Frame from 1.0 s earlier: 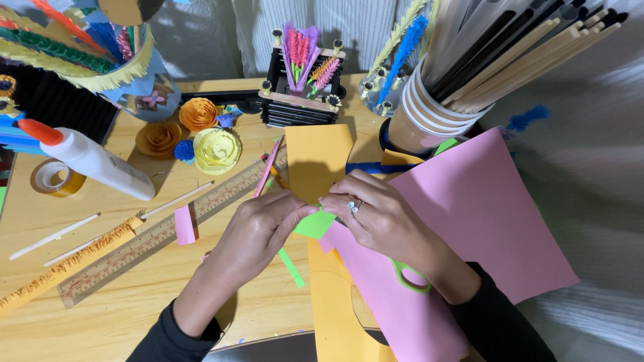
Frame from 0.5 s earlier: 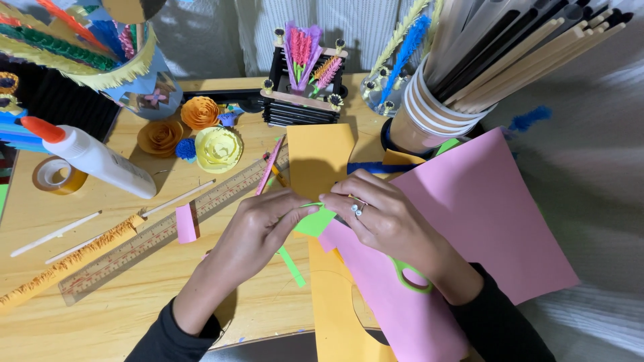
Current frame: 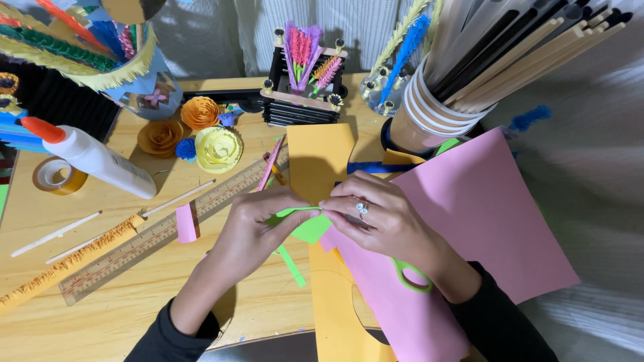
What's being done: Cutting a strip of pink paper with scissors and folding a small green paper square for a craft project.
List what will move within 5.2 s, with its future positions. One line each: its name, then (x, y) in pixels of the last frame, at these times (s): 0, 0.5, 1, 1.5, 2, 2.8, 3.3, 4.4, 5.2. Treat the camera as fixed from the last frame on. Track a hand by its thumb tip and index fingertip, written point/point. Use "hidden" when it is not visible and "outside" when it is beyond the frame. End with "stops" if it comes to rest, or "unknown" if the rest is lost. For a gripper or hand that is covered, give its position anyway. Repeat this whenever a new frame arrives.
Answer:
small green paper square: (311, 224) (311, 229) (313, 213) (310, 213) (308, 214) (308, 206) stops
left hand: (315, 207)/(321, 216) (314, 211)/(314, 222) (310, 200)/(309, 204) (305, 201)/(317, 198) (307, 202)/(312, 200) (313, 194)/(315, 189) (312, 191)/(316, 189) (308, 193)/(313, 190) (307, 190)/(312, 187)
right hand: (325, 207)/(321, 209) (331, 198)/(338, 223) (325, 197)/(313, 201) (316, 206)/(311, 197) (322, 199)/(316, 196) (324, 194)/(318, 191) (324, 191)/(317, 190) (327, 190)/(322, 189) (324, 195)/(315, 190)

